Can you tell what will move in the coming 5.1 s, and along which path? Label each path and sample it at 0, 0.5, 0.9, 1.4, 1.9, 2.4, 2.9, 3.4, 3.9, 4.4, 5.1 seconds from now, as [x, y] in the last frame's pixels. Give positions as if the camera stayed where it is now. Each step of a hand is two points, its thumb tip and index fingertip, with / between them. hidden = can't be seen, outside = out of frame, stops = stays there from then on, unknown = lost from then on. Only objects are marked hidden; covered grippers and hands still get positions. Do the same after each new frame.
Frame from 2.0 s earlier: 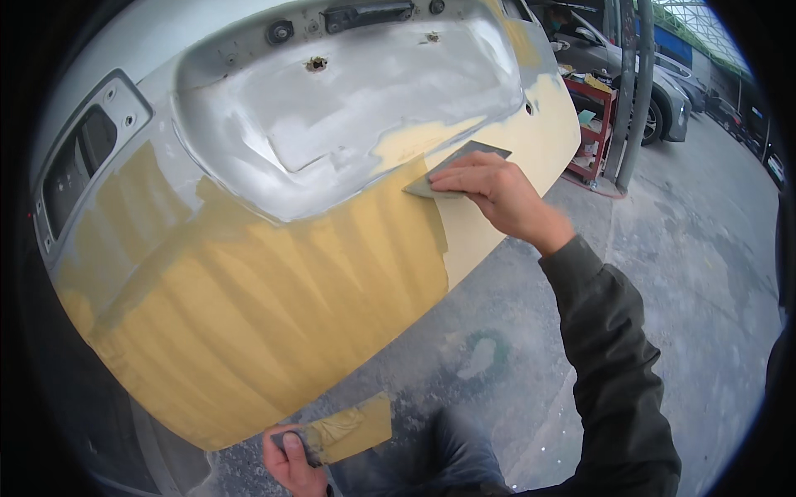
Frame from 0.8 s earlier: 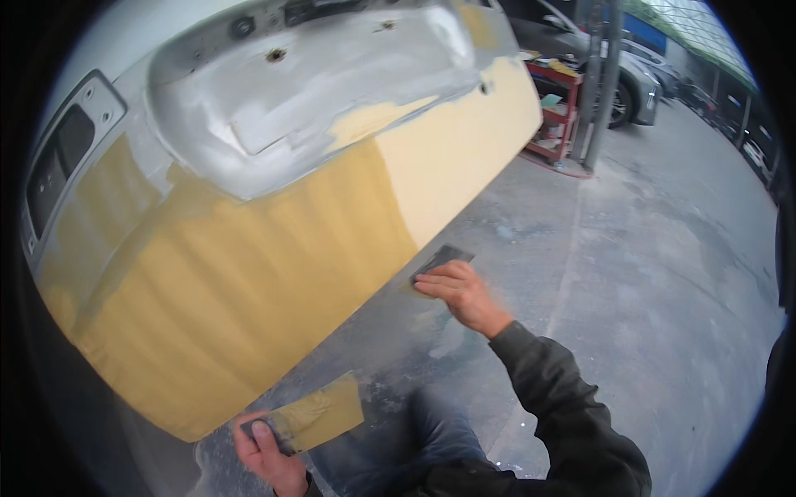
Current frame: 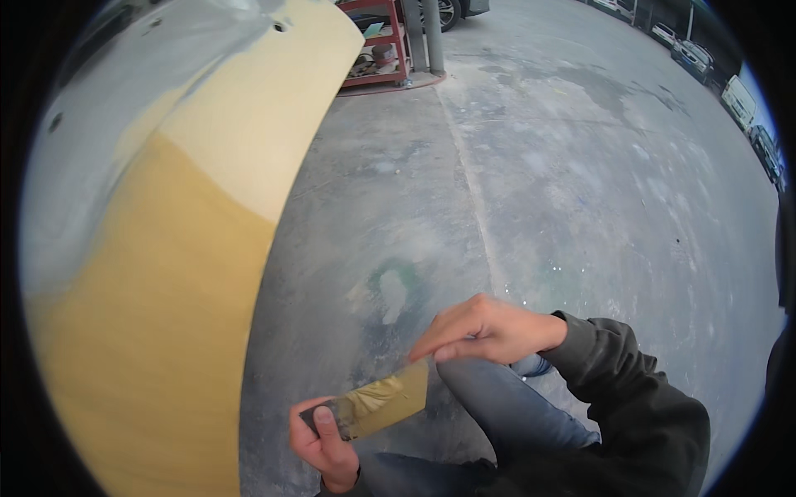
gray rectangular metal filler spreader: [423, 355] [410, 220] [416, 180] [397, 148] [376, 148] [303, 158] [202, 126] [197, 128] [236, 171] [282, 211] [233, 102]
putty knife coated with yellow filler: [374, 405] [389, 264] [406, 208] [391, 190] [348, 214] [309, 309] [313, 356] [312, 344] [315, 342] [320, 354] [331, 365]
left hand: [314, 407]/[325, 401] [355, 277]/[363, 277] [386, 216]/[380, 210] [351, 202]/[355, 203] [307, 227]/[320, 223] [282, 363]/[291, 348] [284, 417]/[299, 401] [282, 403]/[298, 388] [286, 401]/[299, 386] [292, 416]/[304, 399] [302, 435]/[313, 418]
right hand: [437, 354]/[412, 346] [409, 207]/[416, 217] [408, 169]/[404, 177] [406, 145]/[384, 151] [402, 172]/[375, 171] [333, 175]/[300, 178] [214, 151]/[184, 157] [213, 154]/[183, 161] [258, 192]/[228, 205] [302, 235]/[275, 244] [244, 125]/[217, 129]

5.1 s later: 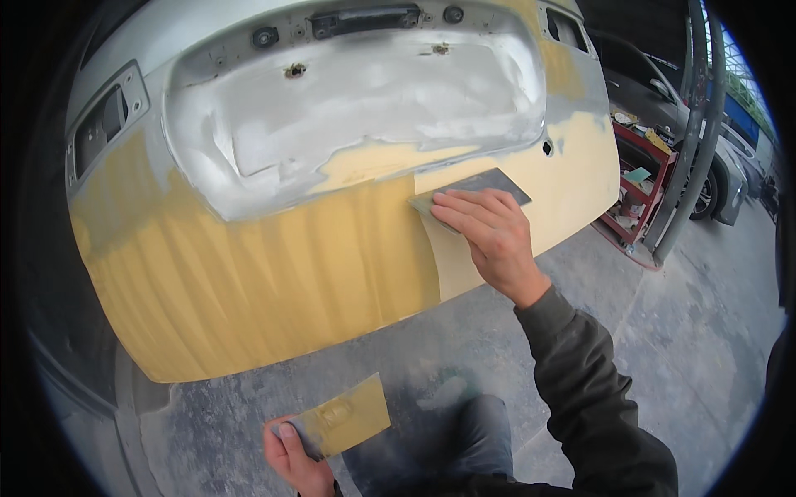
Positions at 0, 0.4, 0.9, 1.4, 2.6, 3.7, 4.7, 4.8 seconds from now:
gray rectangular metal filler spreader: [471, 196] [458, 174] [460, 213] [460, 274] [460, 174] [453, 311] [516, 187] [512, 178]
putty knife coated with yellow filler: [340, 420] [341, 410] [361, 399] [365, 400] [351, 403] stops
left hand: [275, 425]/[293, 424] [279, 415]/[297, 417] [298, 403]/[315, 406] [304, 402]/[320, 405] [286, 405]/[303, 409] [293, 407]/[312, 411] stops
right hand: [464, 223]/[441, 208] [455, 202]/[428, 186] [456, 242]/[431, 229] [459, 303]/[434, 290] [456, 199]/[431, 183] [444, 340]/[427, 325] [512, 223]/[498, 202] [511, 196]/[497, 177]

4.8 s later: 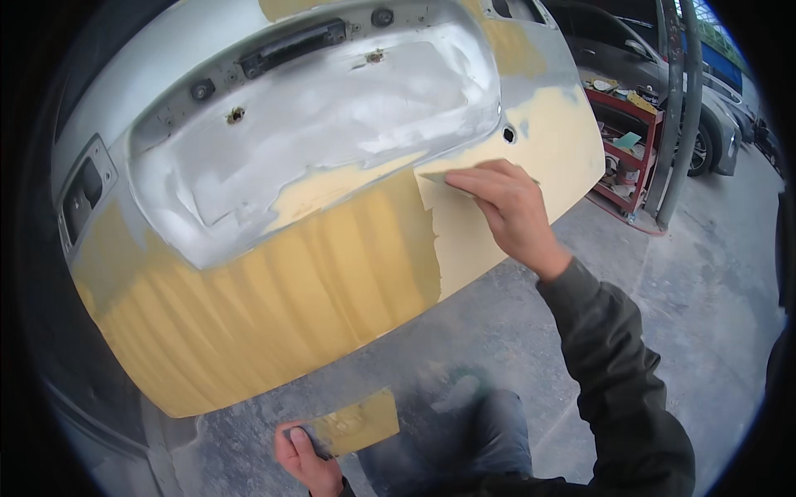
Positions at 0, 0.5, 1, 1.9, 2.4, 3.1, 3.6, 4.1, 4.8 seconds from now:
gray rectangular metal filler spreader: [470, 176] [444, 177] [456, 236] [463, 295] [476, 323] [467, 391] [451, 409] [468, 360] [500, 380]
putty knife coated with yellow filler: [348, 425] [358, 422] [367, 416] [366, 422] [378, 447] [412, 435] [427, 434] [434, 420] [441, 402]
left hand: [288, 428]/[305, 433] [298, 422]/[313, 427] [309, 415]/[325, 421] [306, 423]/[324, 426] [318, 453]/[333, 449] [370, 441]/[378, 434] [405, 436]/[405, 415] [411, 426]/[414, 416] [399, 398]/[402, 396]
right hand: [473, 196]/[453, 179] [440, 199]/[415, 190] [453, 268]/[430, 256] [459, 328]/[439, 317] [475, 338]/[461, 326] [468, 375]/[462, 375] [451, 399]/[446, 399] [483, 348]/[475, 339] [491, 375]/[478, 373]

